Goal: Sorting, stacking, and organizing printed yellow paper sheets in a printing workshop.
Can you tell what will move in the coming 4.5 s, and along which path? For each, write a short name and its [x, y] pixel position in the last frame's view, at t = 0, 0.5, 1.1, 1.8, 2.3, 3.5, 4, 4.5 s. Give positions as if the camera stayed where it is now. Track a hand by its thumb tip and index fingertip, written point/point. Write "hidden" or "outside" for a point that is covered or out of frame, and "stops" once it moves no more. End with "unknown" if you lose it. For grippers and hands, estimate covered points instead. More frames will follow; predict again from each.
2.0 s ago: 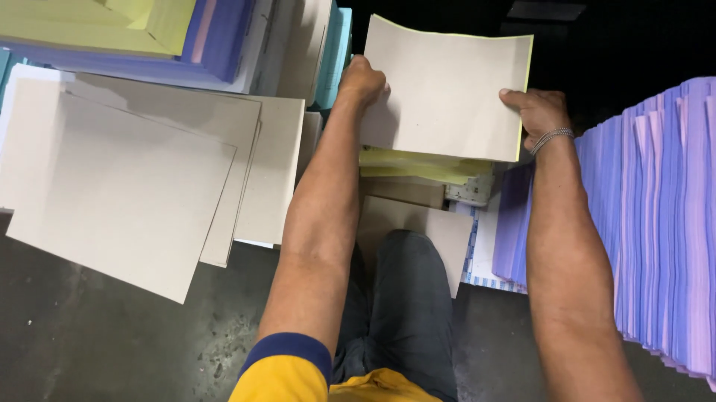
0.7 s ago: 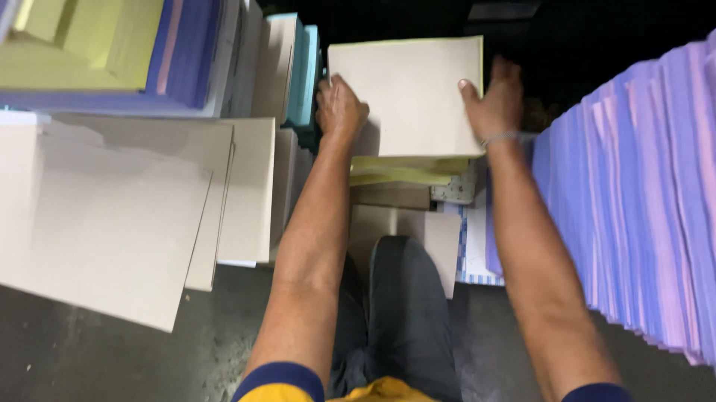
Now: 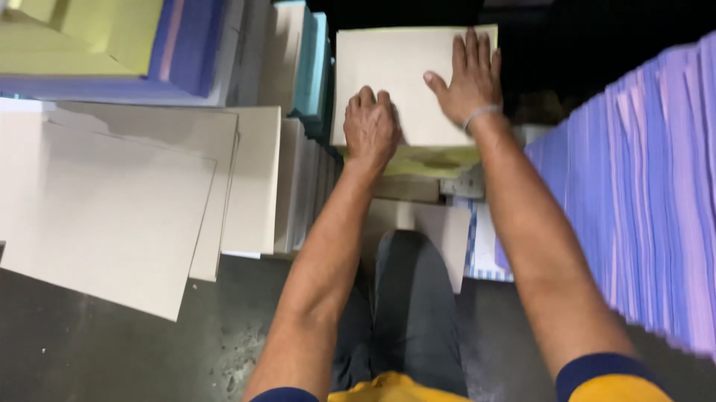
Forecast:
beige cardboard sheet: [420, 232] [420, 232] [420, 232] [420, 232] [420, 232] [364, 262] [297, 357] outside
left hand: [378, 107]/[375, 87] [379, 111]/[386, 98] [370, 116]/[380, 95] [360, 104]/[369, 86] [363, 102]/[370, 87] [341, 169]/[329, 148] [373, 390]/[364, 387] [367, 398]/[369, 399]
right hand: [433, 69]/[462, 32] [454, 195]/[450, 187] [425, 186]/[425, 164] [438, 166]/[432, 152] [461, 173]/[458, 157] [448, 225]/[445, 212] unknown

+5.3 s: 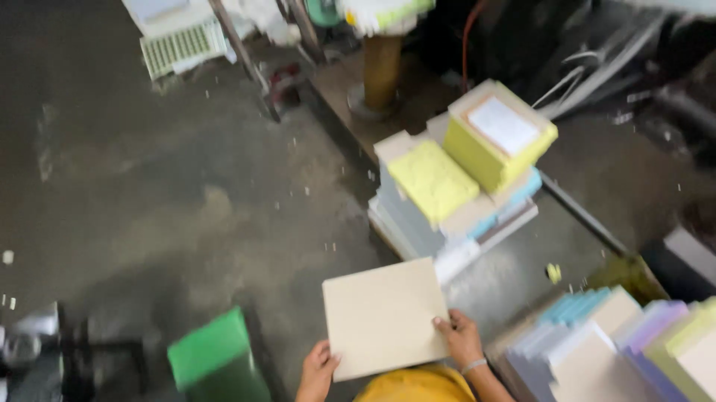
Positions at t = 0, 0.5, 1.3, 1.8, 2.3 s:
beige cardboard sheet: [386, 318] [312, 175] outside outside outside
left hand: [338, 356]/[335, 342] [281, 247]/[282, 243] [262, 40]/[270, 39] outside outside
right hand: [436, 321]/[437, 316] [364, 190]/[367, 192] [397, 25]/[406, 25] outside [450, 14]/[455, 11]

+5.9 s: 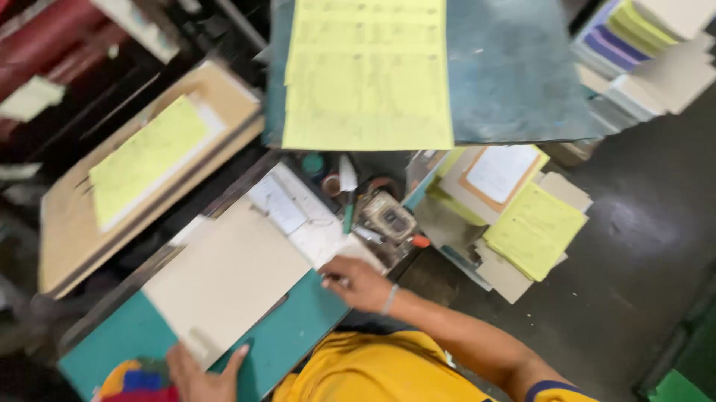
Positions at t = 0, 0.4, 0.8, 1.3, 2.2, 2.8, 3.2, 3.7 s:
printed yellow sheet: [148, 160] [148, 160] [148, 160] [148, 160] [148, 160] [172, 189] [171, 265] [186, 282]
printed yellow sheet: [367, 89] [367, 89] [367, 89] [367, 89] [398, 101] [196, 150] [162, 151] hidden
left hand: [245, 351]/[186, 340] [242, 342]/[185, 331] [231, 336]/[174, 330] [256, 331]/[212, 312] outside [166, 237]/[141, 217] [162, 340]/[155, 321] [224, 347]/[188, 327]
right hand: [328, 284]/[323, 272] [330, 219]/[319, 195] [333, 214]/[320, 202] [414, 168]/[430, 114] [453, 130]/[443, 126] [233, 127]/[224, 133] [197, 138]/[190, 139] [283, 224]/[272, 214]

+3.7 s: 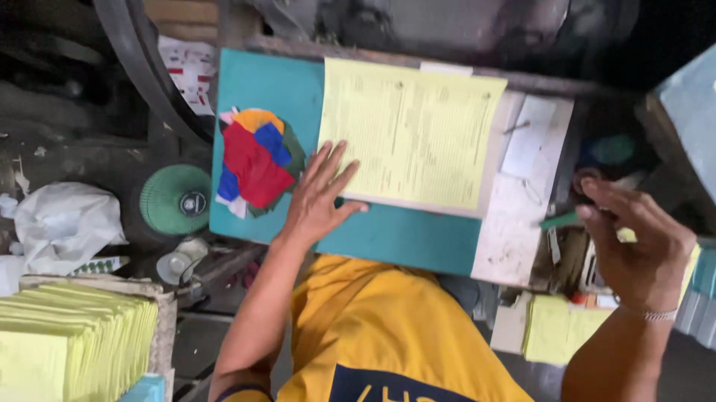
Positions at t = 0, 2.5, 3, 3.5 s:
printed yellow sheet: [408, 134] [431, 156] stops
left hand: [365, 209]/[356, 163] [404, 257]/[399, 230] [438, 260]/[437, 227] [458, 64]/outside

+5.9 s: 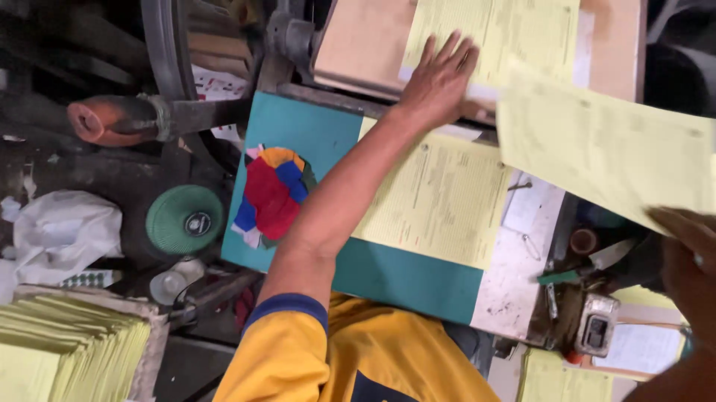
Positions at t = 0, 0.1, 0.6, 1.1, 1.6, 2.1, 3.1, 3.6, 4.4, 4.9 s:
printed yellow sheet: [492, 39] [488, 33] [401, 199] [422, 188] [430, 198] [430, 198] hidden hidden hidden hidden
printed yellow sheet: [610, 151] [580, 111] [480, 18] [493, 18] [507, 18] [524, 19] [403, 193] [418, 193] stops
printed yellow sheet: hidden hidden outside outside outside outside [467, 33] hidden hidden [450, 98]
printed yellow sheet: hidden hidden hidden hidden hidden hidden outside outside [677, 233] [516, 56]
left hand: [478, 107]/[476, 45] [468, 119]/[463, 62] [359, 240]/[375, 227] [383, 250]/[375, 199] [428, 245]/[421, 191] [575, 245]/[596, 241] [363, 242]/[343, 195] [374, 242]/[366, 196] [410, 191]/[404, 157] [409, 118]/[414, 100]
right hand: [670, 232]/[657, 225] [637, 176]/[627, 169] [523, 67]/[516, 54] outside [647, 269]/[686, 250] outside/[703, 335] [504, 88]/[516, 41] [681, 316]/outside [682, 324]/[669, 316] [579, 122]/[566, 118]

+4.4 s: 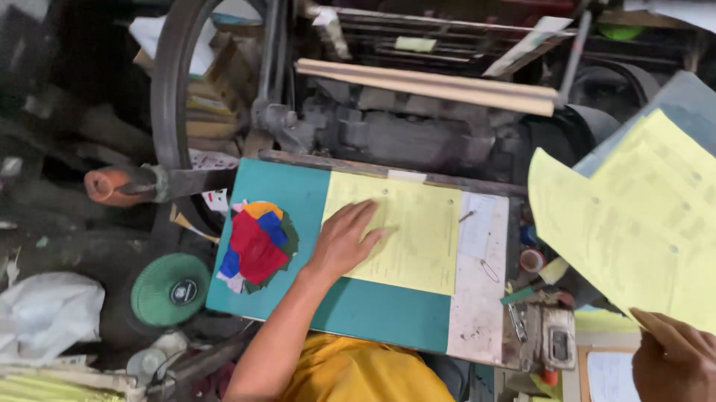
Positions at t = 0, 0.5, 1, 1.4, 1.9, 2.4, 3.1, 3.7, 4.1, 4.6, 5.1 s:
printed yellow sheet: hidden [408, 153] [376, 231] [396, 230] [396, 230] [396, 230] [396, 230] hidden hidden hidden hidden
printed yellow sheet: [621, 246] [449, 116] [411, 102] [417, 98] [426, 91] [436, 83] [372, 209] [391, 229] stops
printed yellow sheet: hidden hidden hidden [671, 240] [663, 239] [603, 230] [420, 94] hidden hidden hidden [410, 98]
printed yellow sheet: hidden hidden hidden hidden hidden hidden [632, 207] [632, 207] [661, 234] [677, 258] [481, 134]
left hand: [382, 231]/[373, 202] [377, 172]/[380, 158] [338, 278]/[338, 251] [360, 282]/[352, 240] [359, 277]/[347, 225] [403, 192]/[400, 163] [329, 252]/[340, 237] [356, 280]/[346, 236] [358, 272]/[348, 228] [377, 243]/[367, 211] [408, 164]/[399, 130]
right hand: [653, 332]/[640, 326] [509, 160]/[500, 158] [455, 140]/[446, 115] [608, 291]/[682, 272] [671, 323]/[675, 317] [645, 313]/[631, 303] [479, 120]/[469, 118] [572, 255]/[601, 234] [679, 309]/[690, 308] [714, 360]/[691, 343] [544, 171]/[526, 169]

